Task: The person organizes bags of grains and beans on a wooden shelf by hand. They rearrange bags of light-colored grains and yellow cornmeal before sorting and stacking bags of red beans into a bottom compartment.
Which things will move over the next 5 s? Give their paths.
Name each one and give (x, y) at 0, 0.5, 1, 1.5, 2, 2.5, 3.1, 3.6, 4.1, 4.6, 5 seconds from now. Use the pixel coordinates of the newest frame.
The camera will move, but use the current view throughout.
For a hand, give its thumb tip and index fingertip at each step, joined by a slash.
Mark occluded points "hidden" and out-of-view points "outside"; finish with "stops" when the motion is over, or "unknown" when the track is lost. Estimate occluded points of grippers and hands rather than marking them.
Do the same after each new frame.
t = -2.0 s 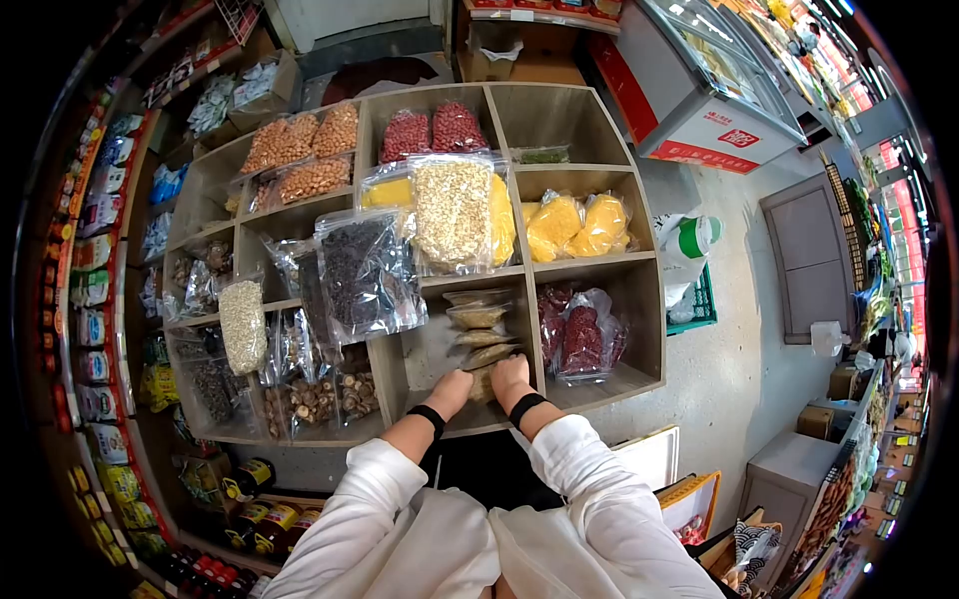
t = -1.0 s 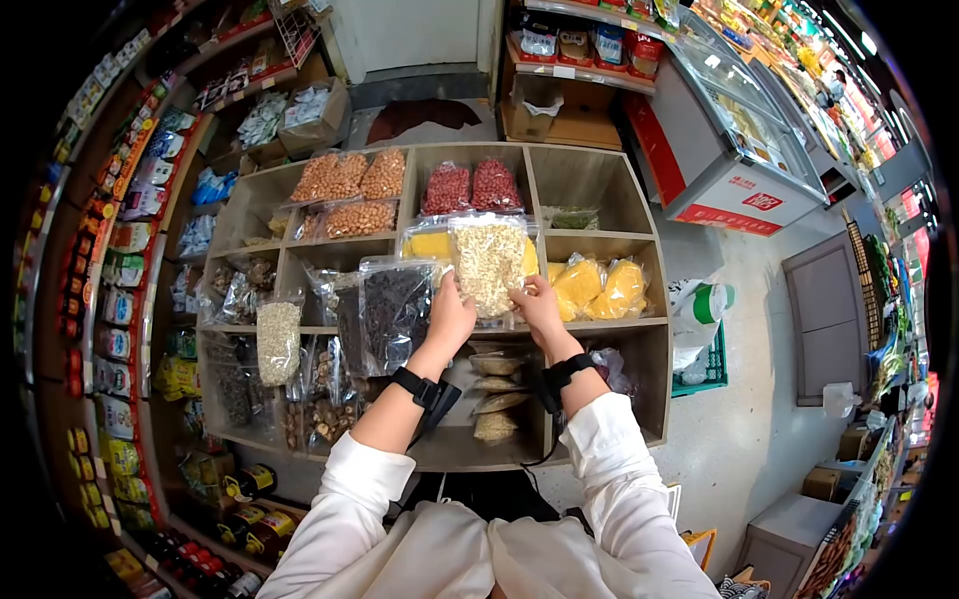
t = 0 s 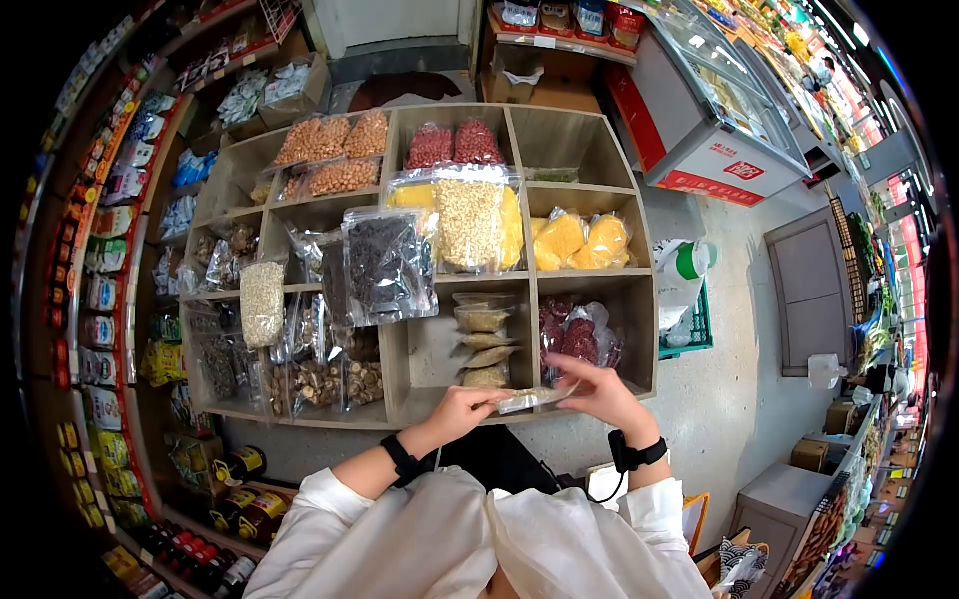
clear bag of oat flakes: (524, 398) (500, 405) (512, 413) (519, 412) (506, 367) (496, 358) (504, 361) (504, 356) (505, 348) (495, 348) (486, 365)
left hand: (495, 399)/(506, 389) (459, 388)/(454, 382) (467, 402)/(463, 397) (486, 407)/(485, 406) (488, 389)/(492, 354) (482, 376)/(482, 359) (476, 404)/(466, 400) (497, 401)/(480, 394) (494, 385)/(492, 388) (486, 398)/(486, 400) (481, 404)/(481, 404)
right hand: (566, 400)/(555, 364) (542, 415)/(531, 410) (557, 425)/(545, 420) (565, 425)/(553, 417) (556, 352)/(547, 343) (536, 328)/(539, 325) (535, 358)/(537, 356) (534, 351)/(535, 348) (532, 348)/(535, 345) (519, 351)/(521, 348) (510, 367)/(509, 366)

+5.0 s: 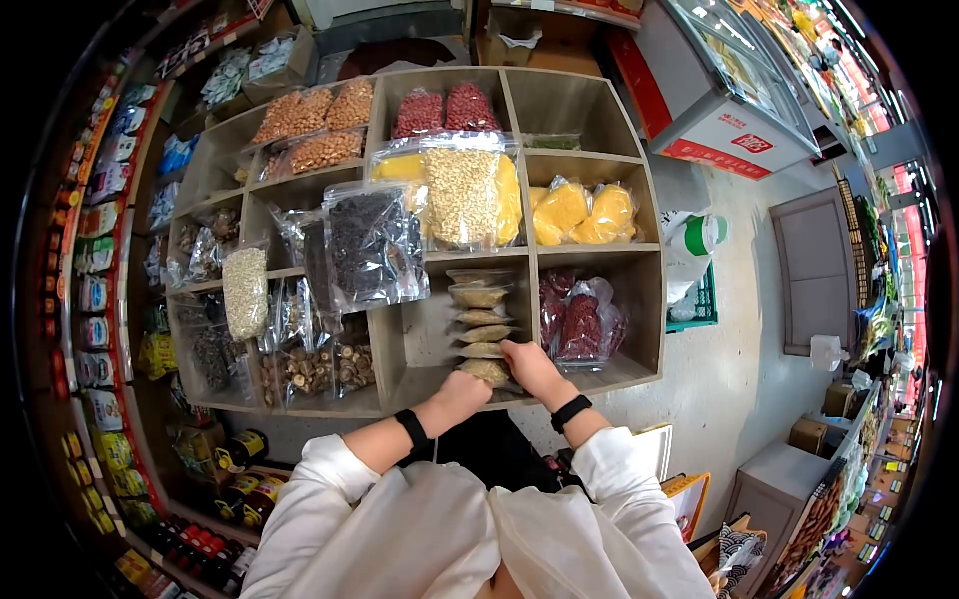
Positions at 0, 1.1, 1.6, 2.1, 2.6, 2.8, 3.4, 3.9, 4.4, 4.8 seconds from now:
clear bag of oat flakes: (462, 193) (462, 193) (462, 193) (466, 192) (490, 229) (512, 305) (488, 332) stops
left hand: (478, 390)/(478, 390) (466, 372)/(458, 374) (473, 317)/(472, 306) (451, 255)/(445, 217) (474, 292)/(463, 256) (483, 340)/(455, 307) (484, 355)/(459, 317) (491, 351)/(474, 316) (469, 325)/(457, 316) (467, 324)/(454, 313)
right hand: (508, 351)/(508, 350) (510, 376)/(509, 378) (509, 320)/(504, 312) (482, 219)/(497, 215) (507, 271)/(523, 255) (534, 341)/(549, 323) (508, 375)/(524, 333) (500, 393)/(487, 361) (508, 397)/(490, 372) (503, 398)/(490, 377)

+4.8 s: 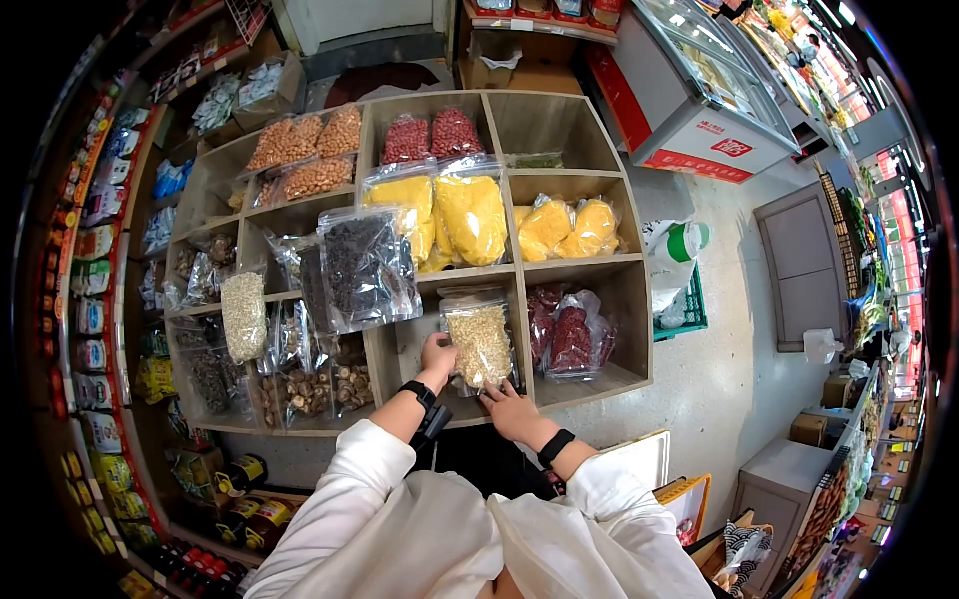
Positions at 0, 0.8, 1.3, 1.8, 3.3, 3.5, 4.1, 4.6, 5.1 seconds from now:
clear bag of oat flakes: (479, 344) (449, 360) stops
clear bag of black grains: (367, 267) (367, 267) (369, 265) (398, 333) (410, 353) (412, 349) (401, 377) stops
clear bag of black grains: hidden hidden hidden (307, 289) (307, 289) (307, 289) (307, 289) (334, 279) (347, 357)
left hand: (459, 342)/(446, 332) (331, 310)/(321, 300) (329, 282)/(335, 281) (322, 287)/(344, 289) (401, 387)/(398, 389) (405, 383)/(402, 387) (342, 317)/(335, 311) (343, 285)/(324, 272) (335, 299)/(336, 287)
right hand: (497, 410)/(484, 391) (449, 298)/(445, 296) (387, 290)/(398, 286) (438, 353)/(458, 353) (442, 379)/(446, 378) (444, 377)/(448, 378) (417, 286)/(419, 280) (378, 291)/(393, 280) (421, 364)/(414, 336)

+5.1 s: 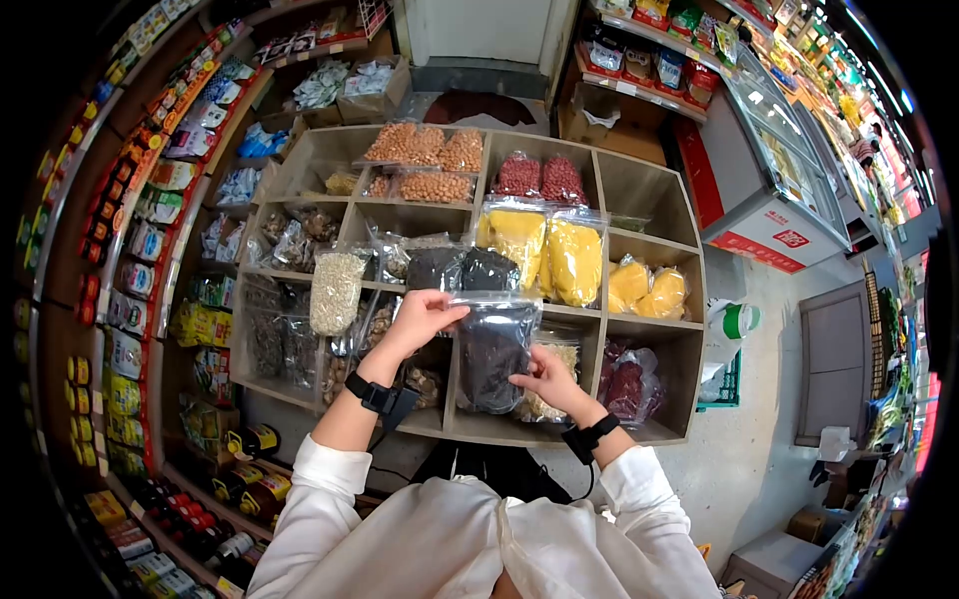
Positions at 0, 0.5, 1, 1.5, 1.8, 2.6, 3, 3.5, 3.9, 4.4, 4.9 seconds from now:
clear bag of black grains: (493, 352) (520, 383) (513, 381) (499, 371) stops
clear bag of black grains: (490, 273) (490, 273) (490, 273) (490, 273) (490, 273) (488, 284) (521, 324) (539, 354) (508, 345) (511, 339) (505, 345)
left hand: (462, 302)/(462, 292) (501, 370)/(502, 365) (480, 372)/(481, 371) (475, 365)/(473, 364) (474, 367)/(470, 369) (450, 322)/(453, 290) (466, 296)/(448, 268) (520, 335)/(514, 331) (484, 323)/(480, 325) (490, 325)/(485, 328) (490, 327)/(485, 324)
right hand: (514, 378)/(514, 353) (556, 381)/(552, 373) (541, 377)/(536, 371) (522, 371)/(523, 374) (517, 371)/(518, 374) (494, 306)/(503, 294) (545, 350)/(545, 325) (563, 366)/(563, 335) (540, 333)/(540, 333) (526, 333)/(526, 337) (516, 335)/(516, 339)

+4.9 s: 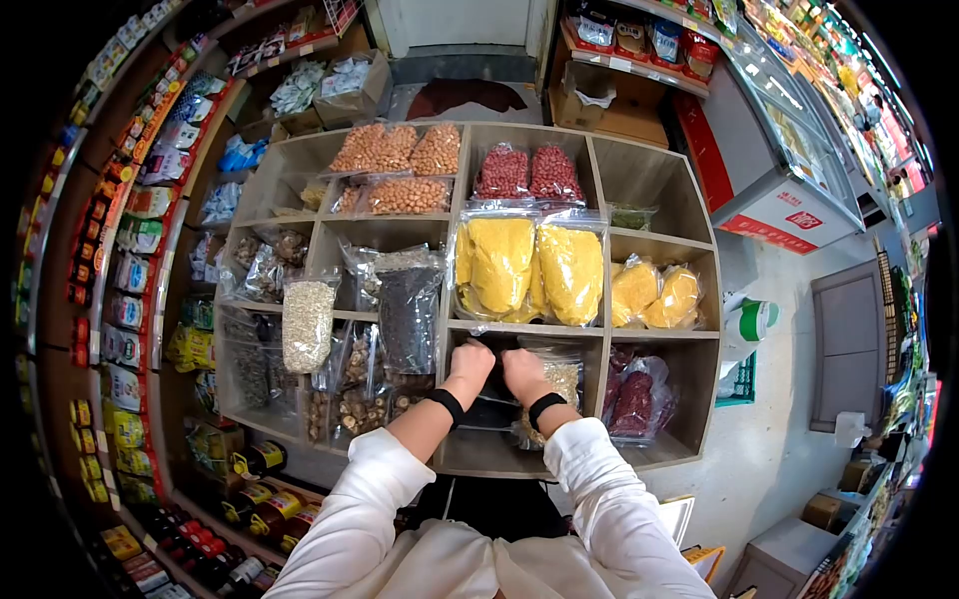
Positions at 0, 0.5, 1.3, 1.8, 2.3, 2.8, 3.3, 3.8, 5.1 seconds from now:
clear bag of oat flakes: (556, 386) (556, 386) (556, 386) (556, 386) (556, 386) (556, 386) (556, 386) (556, 386) (543, 407)
clear bag of black grains: (408, 314) (408, 314) (404, 311) (412, 345) (494, 407) (485, 398) (485, 396) (483, 404) (484, 410)
left hand: (479, 350)/(473, 346) (480, 357)/(479, 354) (394, 345)/(377, 333) (423, 390)/(397, 369) (497, 449)/(475, 395) (489, 441)/(460, 395) (487, 431)/(459, 380) (483, 434)/(457, 385) (486, 411)/(453, 380)
right hand: (509, 357)/(509, 361) (505, 360)/(500, 357) (408, 349)/(438, 340) (439, 393)/(447, 366) (504, 443)/(517, 403) (494, 432)/(507, 407) (492, 427)/(519, 393) (497, 441)/(512, 396) (536, 446)/(522, 413)

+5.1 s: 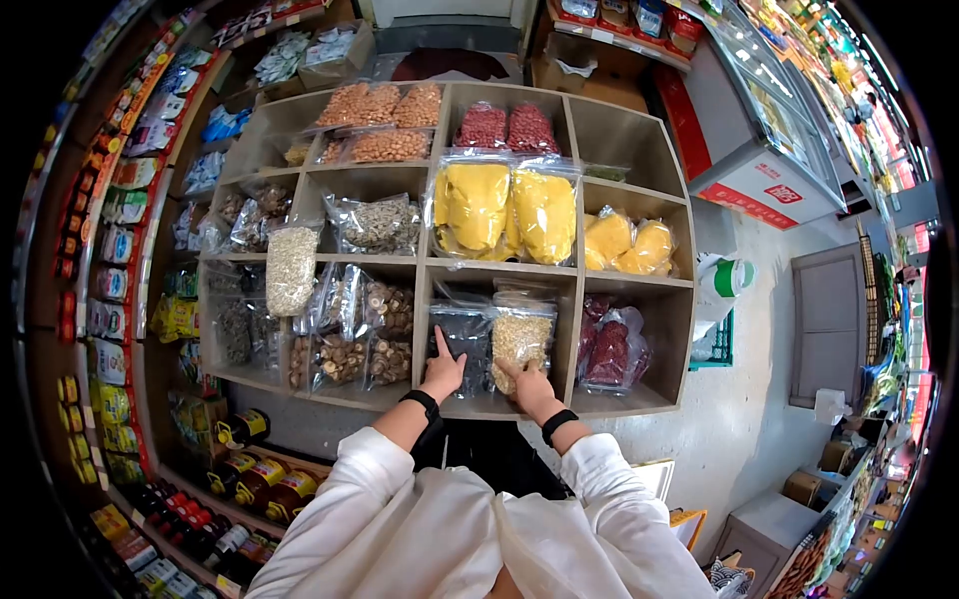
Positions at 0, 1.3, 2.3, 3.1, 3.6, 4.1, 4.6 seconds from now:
clear bag of black grains: (462, 346) (451, 330) stops
clear bag of white barley: (291, 270) (291, 269) (304, 264) (388, 295) (502, 331) (396, 365) (298, 279)
left hand: (464, 353)/(431, 322) (287, 303)/(265, 290) (293, 285)/(280, 287) (359, 345)/(349, 333) (459, 343)/(450, 325) (339, 329)/(343, 327) (222, 237)/(230, 240)
right hand: (514, 389)/(499, 353) (521, 378)/(518, 352) (517, 401)/(517, 378) (486, 366)/(481, 325) (517, 378)/(525, 315) (407, 399)/(395, 335) (301, 313)/(297, 269)

